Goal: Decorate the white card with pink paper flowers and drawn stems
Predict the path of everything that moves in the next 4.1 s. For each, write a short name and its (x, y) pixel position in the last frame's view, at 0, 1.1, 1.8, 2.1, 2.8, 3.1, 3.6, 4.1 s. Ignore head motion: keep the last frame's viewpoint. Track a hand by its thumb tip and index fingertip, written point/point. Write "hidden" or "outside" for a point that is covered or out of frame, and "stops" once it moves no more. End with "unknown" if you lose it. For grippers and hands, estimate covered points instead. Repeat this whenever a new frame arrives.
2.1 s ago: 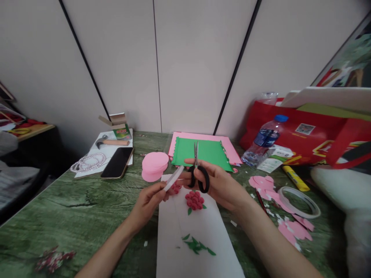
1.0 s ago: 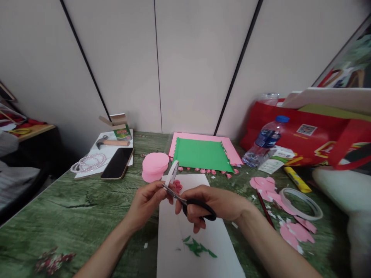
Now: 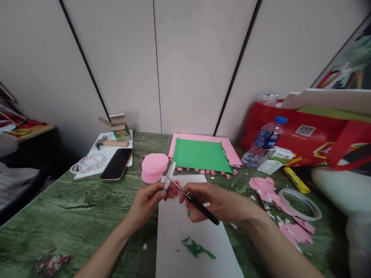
black-handled scissors: (191, 199) (188, 192) (185, 194) (194, 199) (187, 210) (186, 210) stops
thin roll of white tape: (170, 177) (174, 184) (172, 179) stops
left hand: (169, 191)/(171, 195) (174, 199)/(176, 208) (172, 191)/(175, 198) (167, 190)/(174, 183) (166, 199)/(175, 193) (167, 200)/(176, 185) (167, 201)/(177, 186) (167, 201)/(177, 188)
right hand: (184, 223)/(180, 206) (179, 207)/(174, 199) (176, 205)/(168, 194) (187, 218)/(181, 205) (182, 225)/(178, 225) (181, 226)/(177, 224) (182, 227)/(179, 223) (180, 227)/(183, 222)

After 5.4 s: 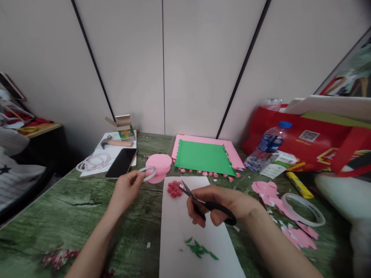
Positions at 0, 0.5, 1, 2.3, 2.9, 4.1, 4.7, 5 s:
black-handled scissors: (203, 204) (203, 218) (199, 221) (201, 193) (233, 187) (231, 197) (227, 193) hidden
thin roll of white tape: (147, 174) (145, 193) stops
small snippet of white tape: (180, 186) (174, 203) (173, 208) (171, 188) (167, 190) (175, 190) (171, 191) (178, 178)
left hand: (148, 175)/(148, 182) (160, 185)/(163, 186) (174, 206)/(176, 210) (170, 189)/(157, 172) (164, 197)/(169, 196) (165, 198)/(178, 191) (157, 205)/(173, 193) (171, 183)/(179, 178)
right hand: (214, 226)/(194, 219) (207, 259)/(190, 230) (200, 255)/(187, 234) (198, 201)/(186, 191) (238, 194)/(232, 182) (236, 200)/(232, 193) (232, 195)/(228, 194) (196, 183)/(194, 186)

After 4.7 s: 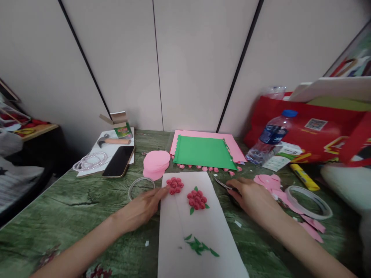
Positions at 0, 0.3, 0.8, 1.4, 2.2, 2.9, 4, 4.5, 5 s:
small snippet of white tape: (169, 188) (174, 175) (184, 168) (184, 169) (185, 172) (186, 177) (186, 173) stops
left hand: (155, 203)/(171, 190) (166, 180)/(175, 175) (166, 170)/(185, 170) (168, 173)/(185, 172) (153, 189)/(162, 163) (153, 183)/(162, 166) (169, 192)/(171, 196) stops
right hand: (232, 190)/(228, 189) (193, 180)/(191, 182) (185, 173)/(183, 174) (184, 168)/(187, 174) (189, 174)/(188, 172) (186, 175)/(188, 183) (187, 181)/(186, 173) stops

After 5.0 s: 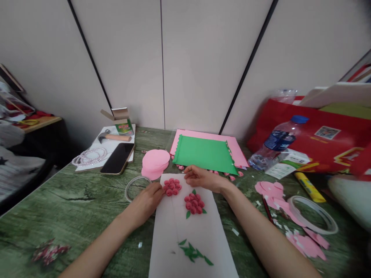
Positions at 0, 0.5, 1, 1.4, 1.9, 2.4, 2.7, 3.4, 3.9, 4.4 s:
left hand: (164, 196)/(167, 195) (164, 198)/(164, 200) (164, 198)/(165, 200) (164, 197)/(166, 199) (164, 197)/(165, 199) (164, 197)/(167, 198) (164, 194)/(165, 195) (164, 198)/(166, 196) (164, 194)/(167, 195) (137, 273)/(133, 261)

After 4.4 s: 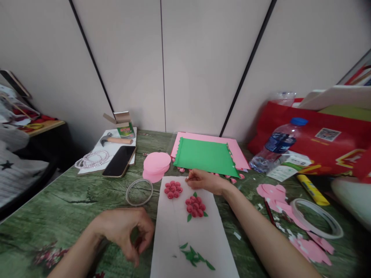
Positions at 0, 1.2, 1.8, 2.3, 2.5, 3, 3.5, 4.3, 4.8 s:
small snippet of white tape: (187, 179) (186, 177) (179, 167) (178, 169) (178, 168) (183, 167) stops
left hand: (139, 276)/(135, 264) (163, 182)/(171, 182) (161, 181)/(166, 185) stops
right hand: (186, 186)/(190, 181) (186, 185)/(187, 179) (179, 173)/(181, 169) (182, 178)/(180, 172) (179, 174)/(181, 171) (184, 172)/(187, 170) stops

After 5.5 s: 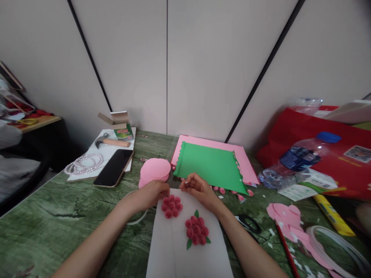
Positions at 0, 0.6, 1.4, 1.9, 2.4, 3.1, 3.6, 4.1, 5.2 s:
left hand: (164, 196)/(166, 201) (160, 196)/(166, 201) (161, 194)/(166, 201) (164, 195)/(165, 201) (166, 191)/(163, 197) (157, 178)/(154, 173) (148, 173)/(143, 171) (166, 190)/(170, 191) (163, 194)/(169, 190)

